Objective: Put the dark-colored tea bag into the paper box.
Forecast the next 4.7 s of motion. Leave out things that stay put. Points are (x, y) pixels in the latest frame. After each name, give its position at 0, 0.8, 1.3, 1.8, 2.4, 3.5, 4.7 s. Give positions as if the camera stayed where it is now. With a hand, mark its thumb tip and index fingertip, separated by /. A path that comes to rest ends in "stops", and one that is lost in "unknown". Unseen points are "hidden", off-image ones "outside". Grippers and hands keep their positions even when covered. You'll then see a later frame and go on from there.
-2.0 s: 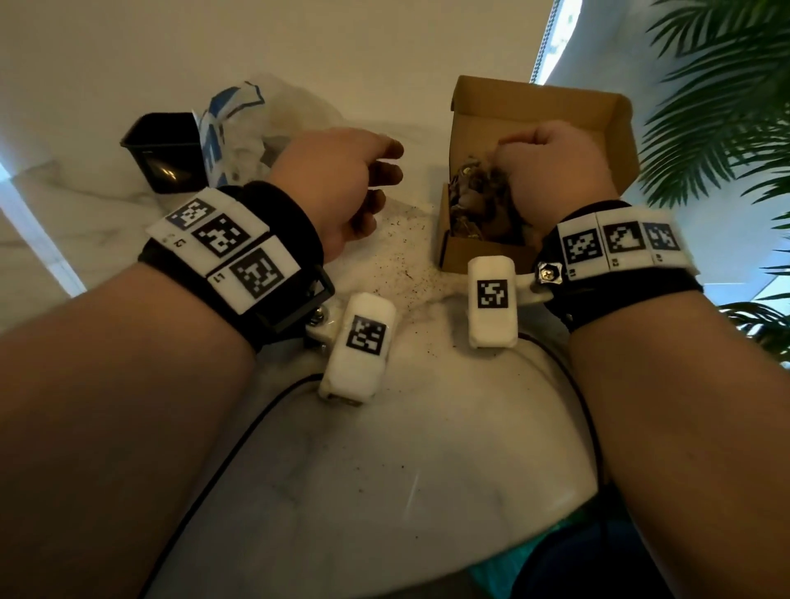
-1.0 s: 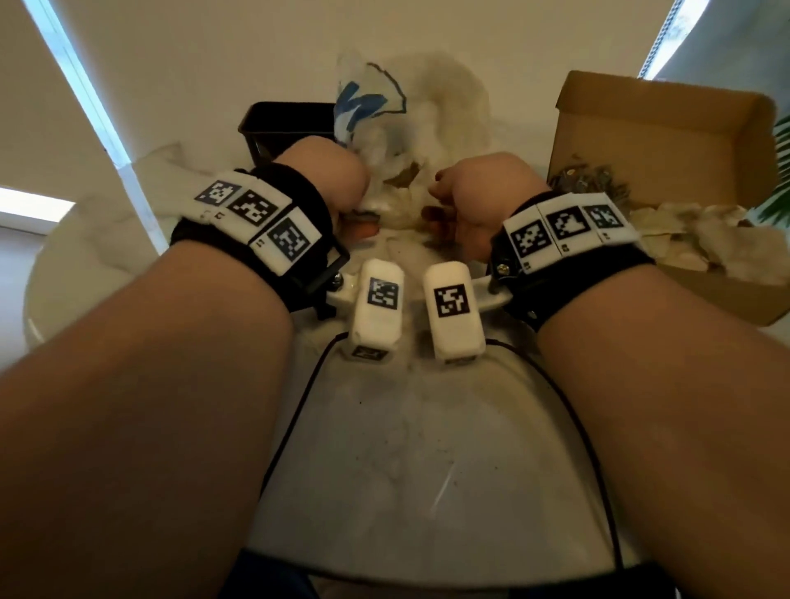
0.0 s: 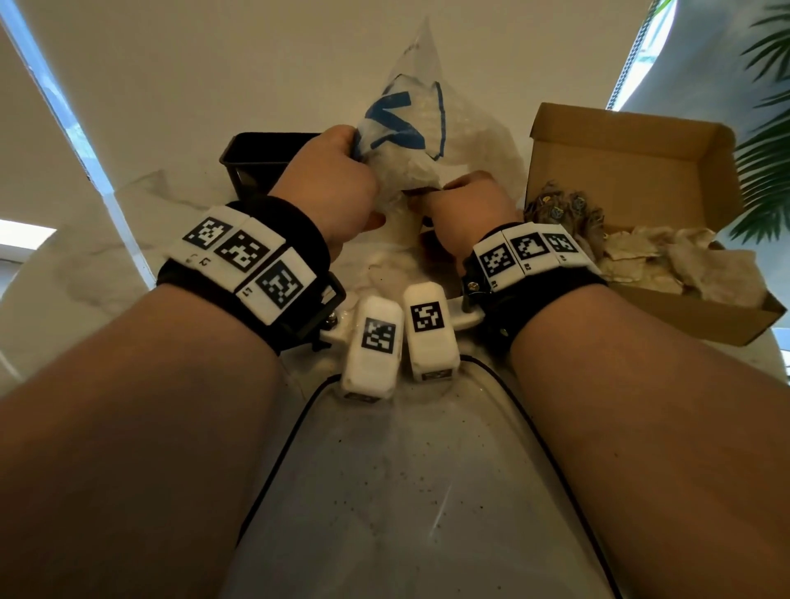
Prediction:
translucent plastic bag with blue print: (434, 138) (439, 144) (418, 140) (375, 166) (443, 196) stops
dark brown tea bag: hidden hidden (412, 188) (447, 135) (421, 162) (465, 157) (460, 152)
dark brown tea bag: hidden hidden hidden (464, 113) (429, 132) (391, 176) (429, 220)
left hand: (369, 178)/(383, 142) (377, 186)/(392, 152) (384, 167)/(361, 173) (376, 210)/(377, 197) (407, 108)/(403, 136) (401, 153)/(411, 158) (467, 180)/(473, 185)
right hand: (405, 197)/(422, 199) (418, 201)/(422, 201) (403, 182)/(412, 201) (467, 122)/(458, 127) (437, 141)/(429, 135) (480, 134)/(477, 109) (458, 130)/(448, 142)

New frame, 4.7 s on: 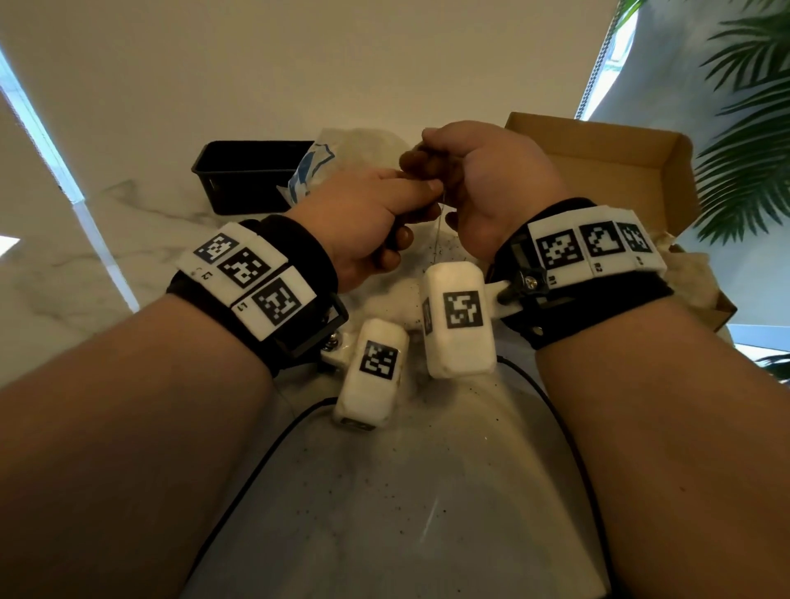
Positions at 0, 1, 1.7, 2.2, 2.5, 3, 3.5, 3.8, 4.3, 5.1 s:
dark brown tea bag: (426, 161) (422, 176) (466, 135) (464, 137) (458, 138) (426, 183) (562, 193) (561, 233) (560, 240) hidden
dark brown tea bag: (397, 227) (365, 182) (360, 210) (360, 220) (361, 218) (374, 209) (426, 222) (442, 232) (454, 208) (509, 203)
left hand: (432, 188)/(439, 193) (389, 141)/(391, 152) (392, 168)/(398, 172) (395, 176)/(394, 183) (390, 182)/(397, 179) (409, 164)/(404, 162) (448, 187)/(454, 204) (435, 223)/(461, 215) (447, 208)/(458, 192) (457, 186)/(455, 188)
right hand: (423, 139)/(413, 150) (407, 143)/(396, 183) (476, 110)/(437, 84) (470, 116)/(453, 93) (459, 117)/(452, 95) (420, 153)/(414, 142) (555, 170)/(555, 141) (547, 217)/(545, 199) (551, 212)/(556, 201) (527, 187)/(518, 165)

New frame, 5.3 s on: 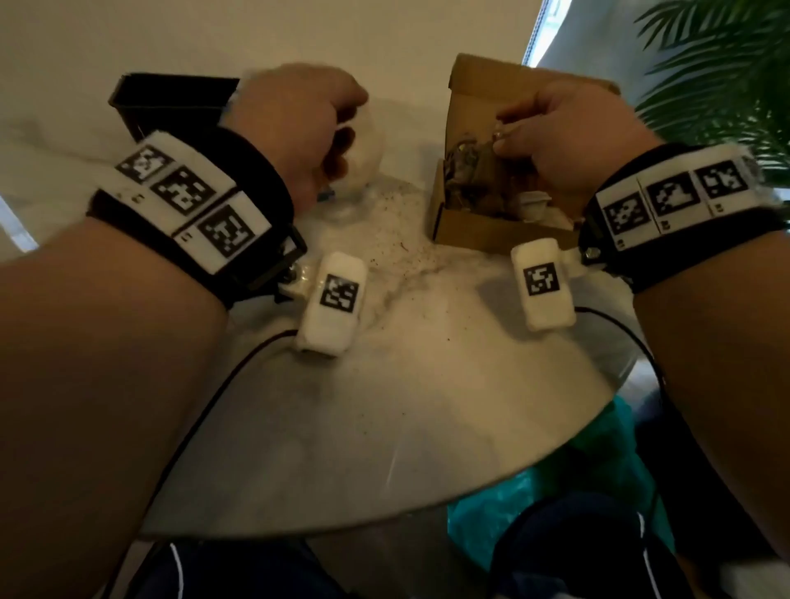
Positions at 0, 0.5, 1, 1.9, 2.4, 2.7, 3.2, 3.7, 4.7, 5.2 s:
translucent plastic bag with blue print: (355, 154) (355, 154) (322, 133) (381, 115) (444, 107) (513, 86) (613, 104) (642, 106) (742, 109) outside
dark brown tea bag: (494, 167) (493, 200) stops
left hand: (360, 97)/(363, 103) (250, 97)/(253, 81) (280, 144)/(277, 140) (260, 19)/(283, 18) (404, 149)/(384, 143) (392, 94)/(428, 80) (475, 46)/(481, 42) (545, 90)/(571, 83) (573, 78)/(582, 93) outside
right hand: (492, 142)/(489, 120) (496, 93)/(505, 82) (355, 141)/(353, 144) (441, 69)/(407, 78) outside/(510, 35) (610, 28)/(603, 50) (693, 94)/(619, 111) (613, 6)/outside outside outside

